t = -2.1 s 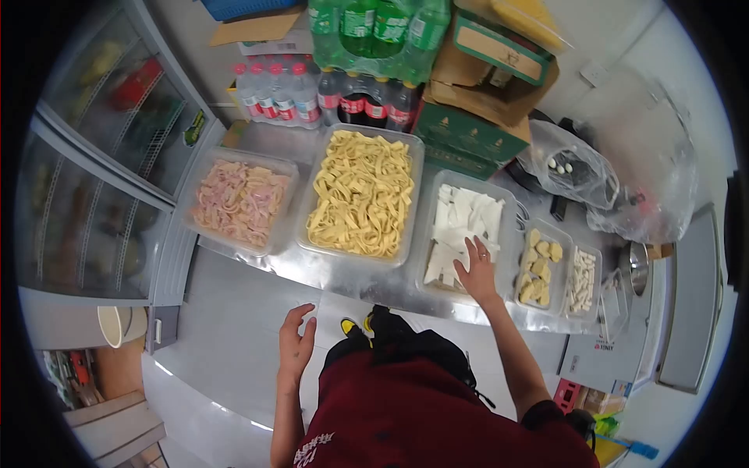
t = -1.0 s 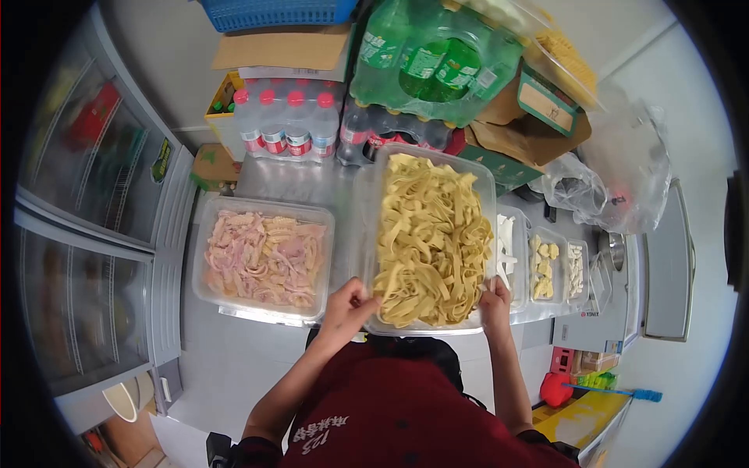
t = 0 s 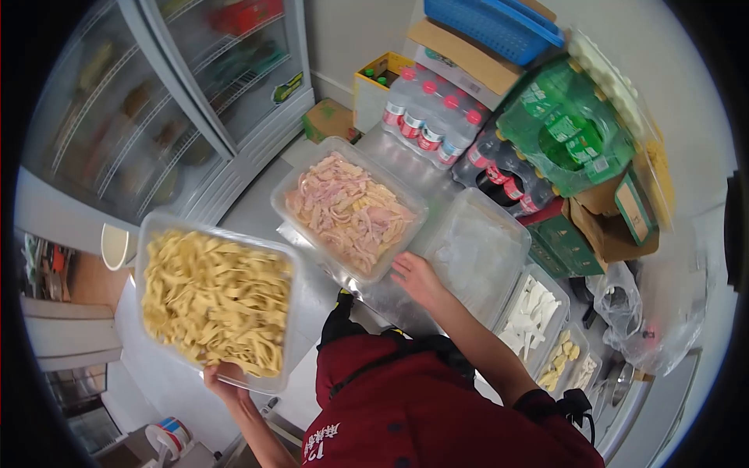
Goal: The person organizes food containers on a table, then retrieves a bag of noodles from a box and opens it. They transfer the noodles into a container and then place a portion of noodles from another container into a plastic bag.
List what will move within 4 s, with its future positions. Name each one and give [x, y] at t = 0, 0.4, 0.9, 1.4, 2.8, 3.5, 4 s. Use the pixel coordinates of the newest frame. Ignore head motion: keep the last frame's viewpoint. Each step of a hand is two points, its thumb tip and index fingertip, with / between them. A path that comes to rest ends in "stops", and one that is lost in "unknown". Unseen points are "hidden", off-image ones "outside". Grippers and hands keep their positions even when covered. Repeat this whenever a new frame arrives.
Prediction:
clear tray of yellow ribbon strips: [218, 302] [182, 330] [253, 265] [337, 208] [327, 250] [293, 307] [241, 343]
clear tray of pink meat strips: [349, 209] [348, 212] [422, 206] [474, 241] [482, 287] [385, 197] [369, 194]
clear tray of pale tofu sticks: hidden hidden [326, 205] [331, 214] [327, 255] [297, 304] [245, 339]
left hand: [212, 366]/[206, 338] [200, 388]/[190, 362] [242, 321]/[247, 297] [331, 238]/[337, 230] [296, 281]/[302, 269] [265, 347]/[268, 331] [226, 395]/[230, 389]
right hand: [403, 254]/[399, 254] [386, 244]/[383, 244] [465, 287]/[452, 275] [501, 333]/[492, 317] [488, 376]/[486, 359] [385, 250]/[386, 253] [320, 259]/[307, 266]

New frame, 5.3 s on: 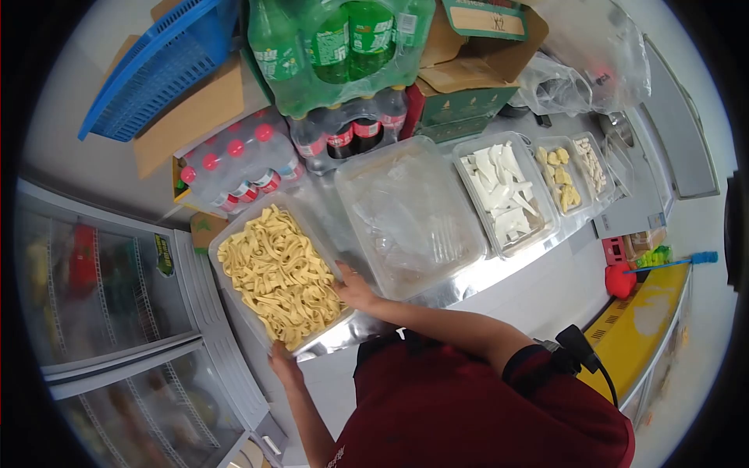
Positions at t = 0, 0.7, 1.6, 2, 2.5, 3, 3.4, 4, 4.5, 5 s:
clear tray of translucent white sheets: [410, 218] [409, 217] [440, 240] [457, 244] [461, 251] [479, 264] [478, 266] [485, 265] [473, 267] [477, 268]
left hand: [275, 340]/[276, 334] [278, 358]/[257, 359] [415, 290]/[411, 268] [468, 295]/[449, 273] [473, 307]/[452, 287] [485, 315]/[469, 295] [482, 318]/[467, 298] [477, 315]/[465, 293] [468, 319]/[459, 297] [472, 318]/[461, 295]
right hand: [335, 282]/[338, 259] [470, 225]/[479, 220] [525, 242]/[507, 222] [516, 230]/[518, 201] [470, 264]/[472, 213] [467, 239]/[472, 198] [475, 242]/[463, 214] [502, 241]/[476, 230] [476, 234]/[463, 205] [479, 206]/[469, 196]

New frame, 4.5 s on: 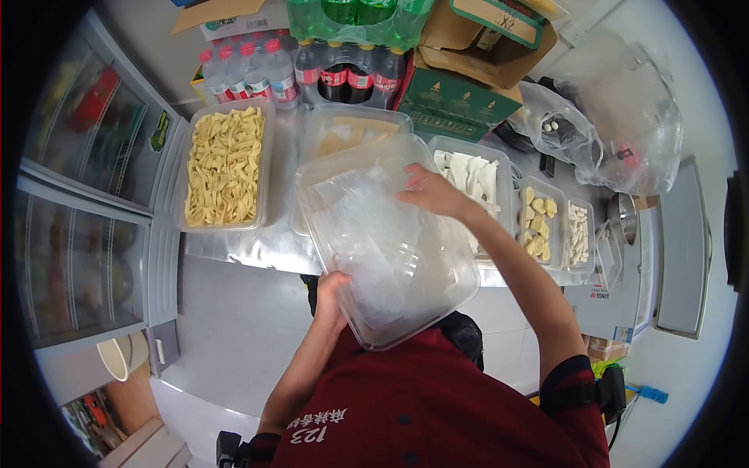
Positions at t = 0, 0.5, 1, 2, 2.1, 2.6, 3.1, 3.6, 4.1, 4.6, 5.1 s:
clear tray of translucent white sheets: [387, 240] [394, 244] [403, 238] [394, 234] [372, 240] [469, 214] [472, 200] [462, 187] stops
clear tray holding wide brown noodles: [351, 140] [351, 140] [351, 140] [351, 140] [351, 140] [351, 140] [351, 140] [350, 163] [326, 154] [297, 164] [287, 178]
bunch of wide brown noodles: [351, 135] [351, 135] [351, 135] [351, 135] [351, 135] [351, 135] [351, 135] [348, 175] [331, 182] [304, 191] [299, 214]
left hand: [346, 276]/[353, 255] [350, 276]/[357, 255] [353, 270]/[359, 248] [337, 270]/[343, 248] [317, 273]/[327, 249] [427, 214]/[428, 208] [388, 219]/[391, 199] [296, 226]/[292, 216] [275, 206]/[288, 198] [267, 236]/[276, 202] [258, 252]/[269, 216]
right hand: [400, 201]/[405, 174] [419, 179]/[413, 166] [424, 196]/[428, 173] [403, 199]/[405, 174] [454, 208]/[468, 175] [507, 269]/[506, 257] [509, 254]/[522, 244] [394, 216]/[407, 204] [406, 209]/[420, 214] [294, 170]/[322, 136] [303, 188]/[286, 157]

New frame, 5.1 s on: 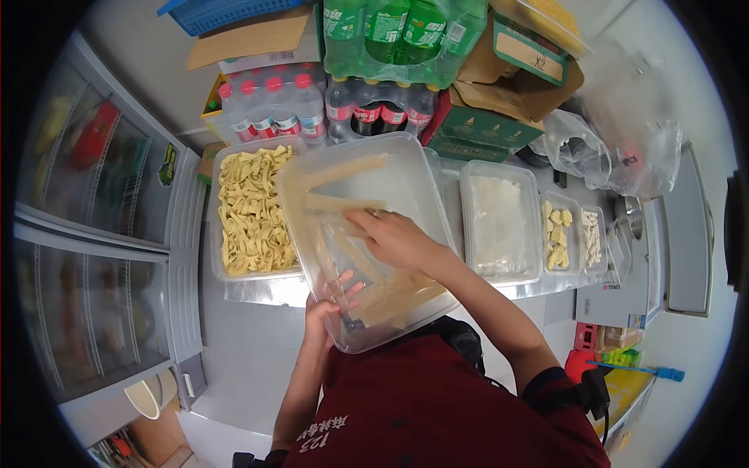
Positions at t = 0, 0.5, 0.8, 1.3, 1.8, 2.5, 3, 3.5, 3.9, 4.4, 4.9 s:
clear tray holding wide brown noodles: [367, 240] [380, 237] [364, 233] [379, 237] [373, 240] [365, 236] [365, 243] [361, 245] [365, 247] [330, 244] [314, 244]
bunch of wide brown noodles: [372, 267] [397, 270] [380, 267] [384, 274] [373, 282] [375, 277] [370, 289] [372, 291] [369, 297] [333, 291] [340, 292]
left hand: [333, 306]/[331, 266] [334, 300]/[335, 261] [340, 299]/[329, 260] [345, 298]/[344, 262] [360, 300]/[355, 266] [359, 295]/[347, 261] [351, 303]/[343, 263] [336, 306]/[335, 265] [334, 312]/[336, 267] [306, 307]/[309, 267] [275, 319]/[278, 278]
right hand: [371, 241]/[351, 211] [430, 249]/[424, 225] [433, 269]/[431, 236] [392, 250]/[390, 219] [365, 243]/[368, 224] [336, 245]/[341, 228] [351, 193]/[343, 181] [367, 240]/[361, 219] [345, 193]/[344, 169] [372, 281]/[354, 239] [409, 225]/[411, 200]

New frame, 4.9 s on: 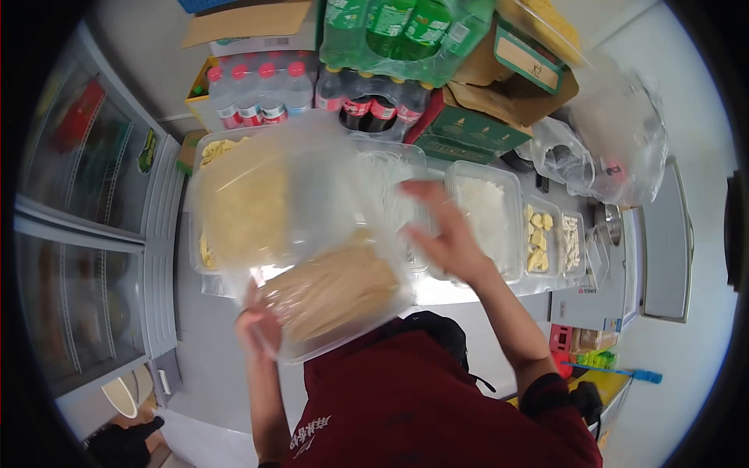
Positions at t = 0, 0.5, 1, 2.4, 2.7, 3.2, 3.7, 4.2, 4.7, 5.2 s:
clear tray of translucent white sheets: [486, 219] [486, 219] [486, 219] [486, 219] [493, 228] [503, 227] [503, 240] [497, 264] [491, 244] [494, 229]
clear tray holding wide brown noodles: [302, 238] [194, 259] [209, 261] [377, 203] stops
bunch of wide brown noodles: [328, 289] [219, 290] [235, 291] [388, 235] stops
clear tray of thin white noodles: [389, 197] [377, 221] [365, 222] [546, 302] [534, 338] [477, 343] [466, 298] [493, 276] hidden hidden
clear tray of white slices: hidden hidden hidden hidden [482, 238] [500, 242] [496, 250] [490, 269] hidden hidden
left hand: [258, 316]/[260, 273] [174, 344]/[175, 306] [190, 344]/[188, 305] [418, 261]/[413, 247] [464, 268]/[457, 264] [465, 249]/[463, 251] [459, 281]/[455, 269] [447, 292]/[438, 273] [460, 278]/[445, 262] [347, 291]/[348, 287]
right hand: [404, 222]/[407, 196] [423, 228]/[440, 218] [409, 240]/[411, 231] [554, 352]/[557, 349] [533, 393]/[542, 380] [486, 384]/[493, 364] [507, 293]/[493, 287] [524, 300]/[503, 290] [518, 277]/[514, 271] [519, 271]/[520, 259]

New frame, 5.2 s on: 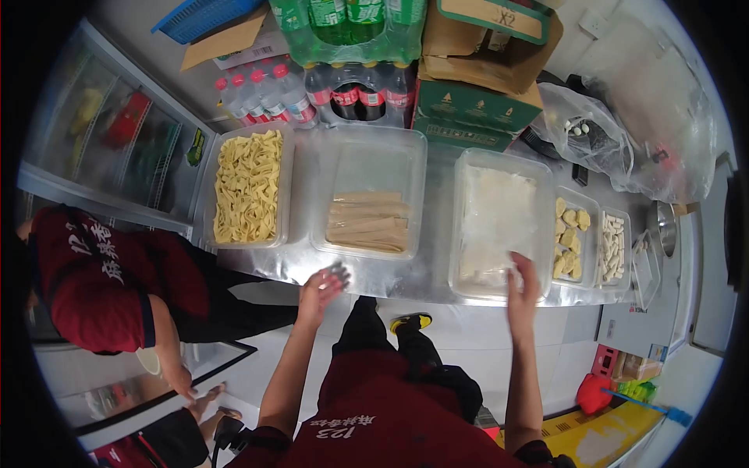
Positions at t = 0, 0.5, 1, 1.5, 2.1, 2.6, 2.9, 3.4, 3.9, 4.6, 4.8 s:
bunch of wide brown noodles: [369, 222] [357, 223] [364, 235] [361, 231] [356, 229] [366, 231] [365, 232] [367, 232] [358, 230] [332, 216] [332, 216]
left hand: [320, 273]/[328, 270] [348, 248]/[366, 255] [352, 251]/[366, 256] [345, 241]/[368, 258] [339, 226]/[339, 217] [349, 228]/[336, 209] [341, 219]/[334, 212] unknown
right hand: [509, 272]/[513, 256] [347, 216]/[359, 200] [361, 229]/[371, 215] [372, 249]/[377, 216] [369, 245]/[381, 214] [387, 215]/[406, 213] [389, 213]/[410, 215] [387, 215]/[409, 217] [390, 219]/[412, 220] [377, 220]/[385, 211] [338, 242]/[362, 184]

